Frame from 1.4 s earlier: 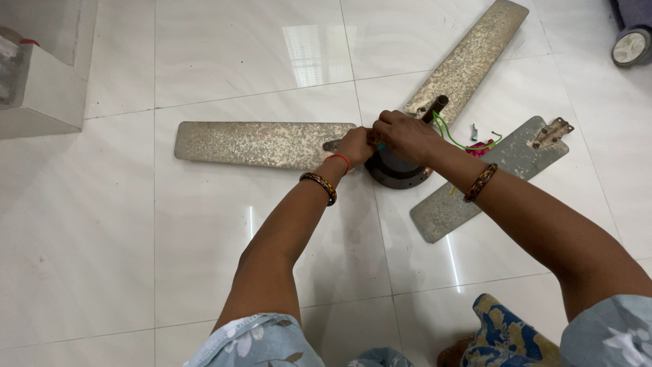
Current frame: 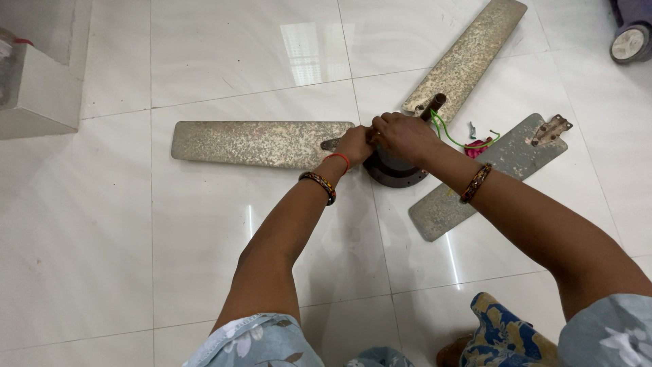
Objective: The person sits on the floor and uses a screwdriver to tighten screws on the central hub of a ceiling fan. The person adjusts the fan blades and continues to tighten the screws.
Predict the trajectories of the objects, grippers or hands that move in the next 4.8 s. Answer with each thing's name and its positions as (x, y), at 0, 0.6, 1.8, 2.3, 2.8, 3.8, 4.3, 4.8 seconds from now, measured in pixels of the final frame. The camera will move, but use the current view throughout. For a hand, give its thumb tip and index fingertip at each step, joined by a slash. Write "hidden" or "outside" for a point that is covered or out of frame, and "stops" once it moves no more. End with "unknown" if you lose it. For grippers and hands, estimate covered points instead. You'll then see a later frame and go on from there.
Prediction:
right hand: (378, 140)/(381, 130) (383, 142)/(369, 138) (382, 143)/(370, 133) (374, 138)/(381, 129) (381, 142)/(373, 134) (378, 136)/(380, 127) (377, 146)/(371, 134) (379, 139)/(378, 126)

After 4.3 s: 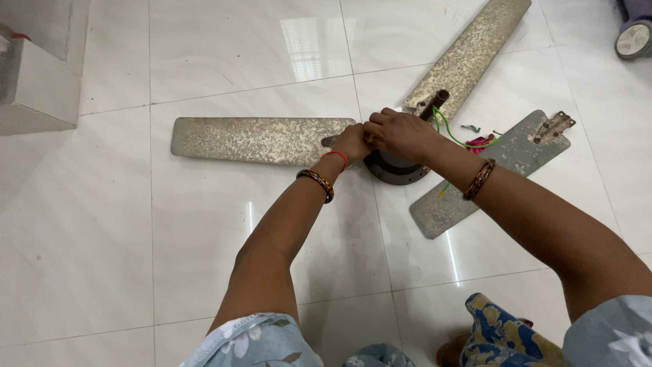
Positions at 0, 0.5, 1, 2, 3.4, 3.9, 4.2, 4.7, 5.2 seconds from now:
small dark screw: hidden hidden hidden hidden (386, 180) (497, 185) (499, 210) (497, 202) hidden
left hand: (376, 145)/(372, 139) (373, 141)/(373, 134) (373, 141)/(373, 133) (368, 127)/(369, 126) (362, 140)/(363, 136) (367, 143)/(370, 137) (365, 144)/(368, 137) (363, 140)/(368, 132) (361, 138)/(365, 130)
right hand: (377, 145)/(371, 133) (378, 138)/(378, 124) (382, 138)/(371, 127) (387, 141)/(382, 130) (396, 193)/(392, 182) (504, 197)/(488, 185) (502, 230)/(498, 216) (447, 221)/(450, 216) (364, 161)/(367, 164)

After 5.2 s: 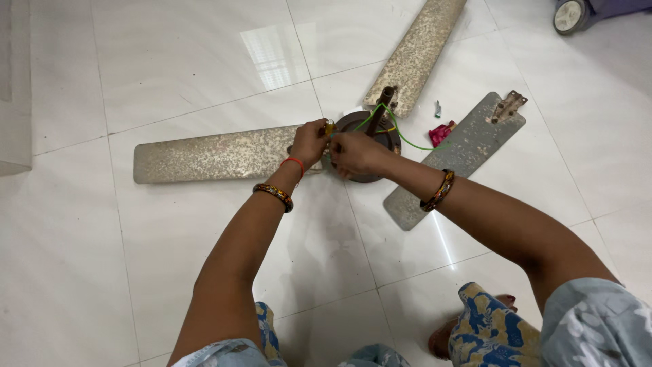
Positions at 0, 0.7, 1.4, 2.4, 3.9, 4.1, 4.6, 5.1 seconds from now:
right hand: (333, 159)/(337, 161) (333, 132)/(336, 123) (336, 129)/(337, 122) (329, 132)/(337, 124) (336, 131)/(340, 122) (331, 131)/(341, 123) (338, 130)/(342, 123) (339, 131)/(337, 123)

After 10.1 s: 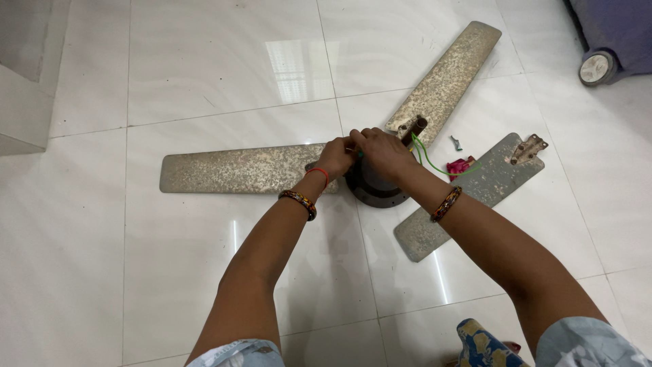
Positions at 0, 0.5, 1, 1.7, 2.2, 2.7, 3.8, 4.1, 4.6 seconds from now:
right hand: (367, 151)/(359, 142) (365, 155)/(355, 146) (357, 152)/(351, 142) (366, 150)/(358, 141) (356, 145)/(363, 139) (353, 147)/(366, 145) (359, 148)/(366, 142) stops

